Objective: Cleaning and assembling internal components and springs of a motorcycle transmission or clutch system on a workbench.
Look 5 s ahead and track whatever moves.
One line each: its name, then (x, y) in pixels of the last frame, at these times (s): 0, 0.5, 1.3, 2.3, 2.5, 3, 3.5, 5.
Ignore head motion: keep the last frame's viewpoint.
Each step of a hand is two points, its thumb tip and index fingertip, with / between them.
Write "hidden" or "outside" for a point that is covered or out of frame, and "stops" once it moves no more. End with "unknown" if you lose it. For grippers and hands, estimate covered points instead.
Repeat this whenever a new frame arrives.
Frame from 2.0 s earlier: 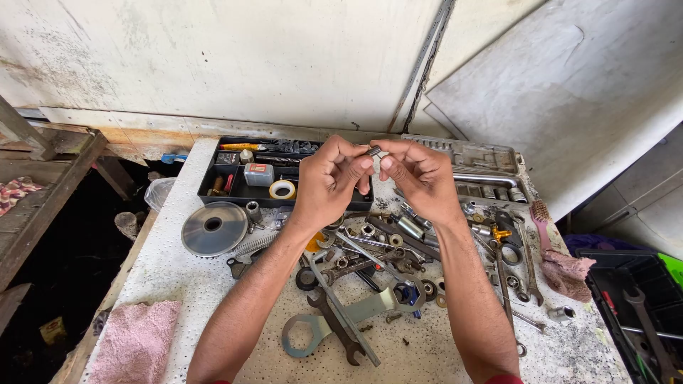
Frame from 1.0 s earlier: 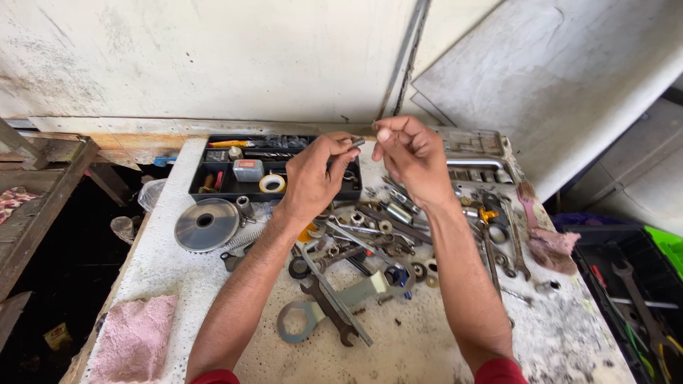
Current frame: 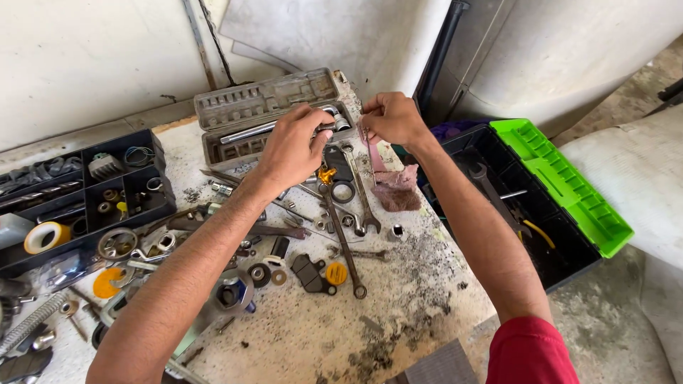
small dark metal pin: (326, 127) (331, 121) (277, 123) hidden hidden (77, 174) (279, 117) (227, 145)
pink wire brush: (375, 153) (375, 153) (347, 85) (45, 173) (10, 208) (192, 172) (359, 99) hidden
left hand: (330, 134)/(329, 122) (335, 127)/(335, 117) (289, 136)/(266, 124) outside/(23, 230) outside/(1, 235) (50, 176)/(80, 196) (277, 124)/(285, 118) (235, 153)/(230, 136)
right hand: (363, 120)/(365, 115) (370, 142)/(387, 126) (360, 104)/(363, 98) (62, 187)/(82, 192) (29, 221)/(55, 218) (205, 185)/(217, 182) (380, 113)/(366, 119) (250, 132)/(252, 149)

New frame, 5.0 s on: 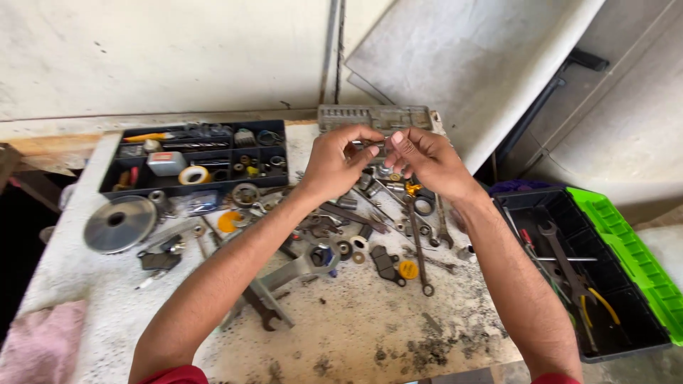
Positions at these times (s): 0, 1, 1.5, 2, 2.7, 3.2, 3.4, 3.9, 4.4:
small dark metal pin: (374, 143) (203, 150) (198, 135) (208, 142) hidden hidden hidden hidden hidden
left hand: (377, 150)/(378, 137) (187, 158)/(182, 146) (195, 142)/(193, 133) (203, 149)/(201, 141) (158, 155)/(151, 131) (111, 206)/(103, 187) (109, 227)/(101, 216) (120, 250)/(118, 239) (129, 259)/(126, 239)
right hand: (396, 137)/(388, 151) (221, 152)/(217, 144) (206, 135)/(205, 131) (218, 144)/(216, 137) (195, 154)/(201, 150) (155, 210)/(160, 198) (158, 223)/(165, 213) (174, 239)/(159, 231) (167, 240)/(164, 228)

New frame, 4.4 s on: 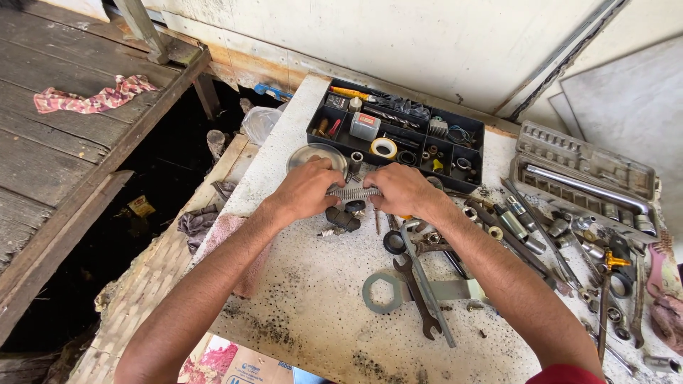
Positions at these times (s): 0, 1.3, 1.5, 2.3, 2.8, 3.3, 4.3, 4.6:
long metal coil spring: (353, 193) (538, 161) (533, 166) (528, 174) (524, 178) (519, 182) (566, 171) (645, 210)
left hand: (336, 206)/(339, 187) (543, 169)/(556, 145) (548, 176)/(559, 153) (558, 186)/(573, 164) (551, 192)/(567, 169) (551, 193)/(565, 174) (609, 194)/(626, 167) outside
right hand: (372, 203)/(370, 189) (588, 181)/(609, 159) (585, 185)/(607, 161) (583, 186)/(575, 178) (563, 190)/(559, 185) (561, 197)/(563, 193) (648, 197)/(657, 178) outside

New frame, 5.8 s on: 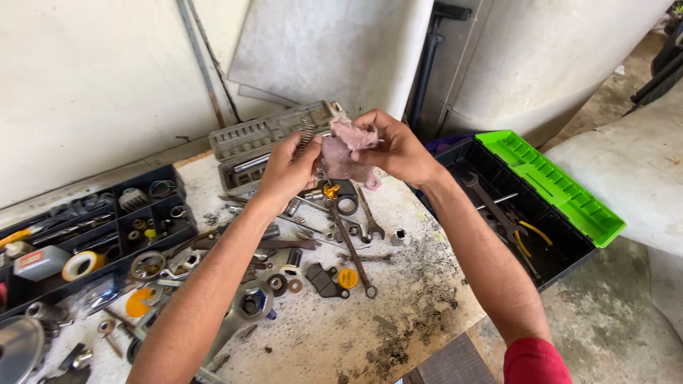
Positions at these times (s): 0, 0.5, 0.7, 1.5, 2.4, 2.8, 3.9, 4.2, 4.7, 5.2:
long metal coil spring: (303, 144) (149, 184) (86, 200) (95, 203) (102, 225) (96, 208) hidden hidden (34, 233) (163, 231)
small dirty pink rag: (349, 151) (191, 195) (137, 203) (87, 243) (123, 183) (89, 237) (50, 243) (25, 220) (78, 266) (219, 198)
left hand: (320, 140)/(324, 148) (184, 190)/(180, 178) (130, 198)/(108, 189) (77, 202)/(90, 202) (81, 209)/(111, 203) (79, 213)/(106, 207) (32, 215)/(74, 199) (38, 213)/(71, 197) outside/(51, 205) (160, 195)/(184, 190)
right hand: (354, 158)/(351, 132) (206, 186)/(189, 143) (142, 177)/(122, 166) (114, 248)/(78, 230) (137, 193)/(116, 172) (109, 241)/(79, 219) (65, 235)/(37, 216) (29, 208)/(33, 190) (83, 272)/(84, 258) (217, 194)/(231, 186)

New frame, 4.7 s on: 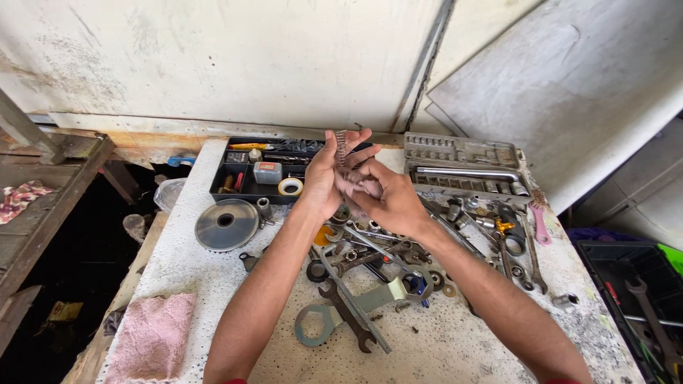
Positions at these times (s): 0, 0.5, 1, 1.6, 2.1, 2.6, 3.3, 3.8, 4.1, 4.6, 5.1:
long metal coil spring: (341, 153) (414, 190) (535, 195) (553, 207) (528, 192) (415, 188) (373, 200) (375, 212) (382, 199) (505, 195) (621, 221)
small dirty pink rag: (357, 188) (481, 184) (604, 213) (570, 251) stops
left hand: (328, 134)/(355, 138) (435, 163)/(440, 167) (550, 208)/(546, 195) (562, 219)/(562, 207) (539, 203)/(545, 184) (427, 200)/(433, 172) (360, 211)/(364, 188) (374, 230)/(385, 198) (370, 222)/(367, 168) (486, 209)/(497, 185) (601, 228)/(613, 207)
right hand: (354, 194)/(359, 184) (478, 180)/(482, 179) (598, 204)/(601, 206) (570, 247)/(576, 239) (556, 187)/(553, 199) (429, 189)/(423, 191) (401, 200)/(396, 199) (383, 215)/(374, 211) (418, 198)/(410, 196) (538, 209)/(529, 192) (648, 249)/(658, 231)

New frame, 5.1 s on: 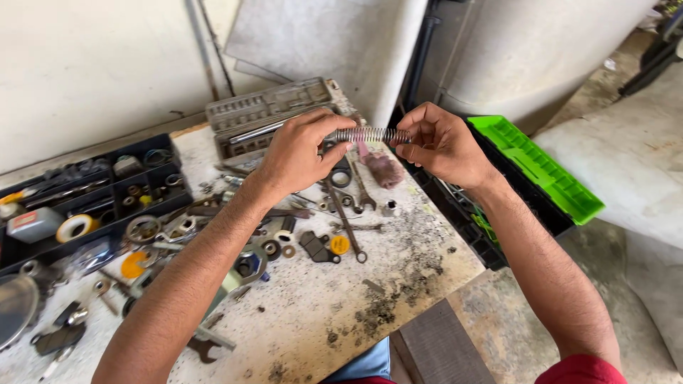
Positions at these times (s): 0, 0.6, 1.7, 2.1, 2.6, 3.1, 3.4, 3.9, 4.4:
long metal coil spring: (368, 134) (454, 127) (508, 166) hidden hidden hidden hidden hidden hidden
left hand: (351, 149)/(353, 125) (435, 132)/(439, 118) (490, 165)/(496, 155) (481, 159)/(492, 143) (458, 132)/(466, 112) (372, 120)/(377, 94) (322, 134)/(320, 107) (228, 154)/(220, 133) (145, 196)/(137, 182)
right hand: (400, 151)/(401, 132) (479, 138)/(480, 129) (520, 181)/(530, 173) (517, 178)/(530, 167) (493, 143)/(507, 129) (426, 129)/(435, 107) (372, 139)/(379, 115) (284, 172)/(286, 157) (192, 208)/(191, 202)

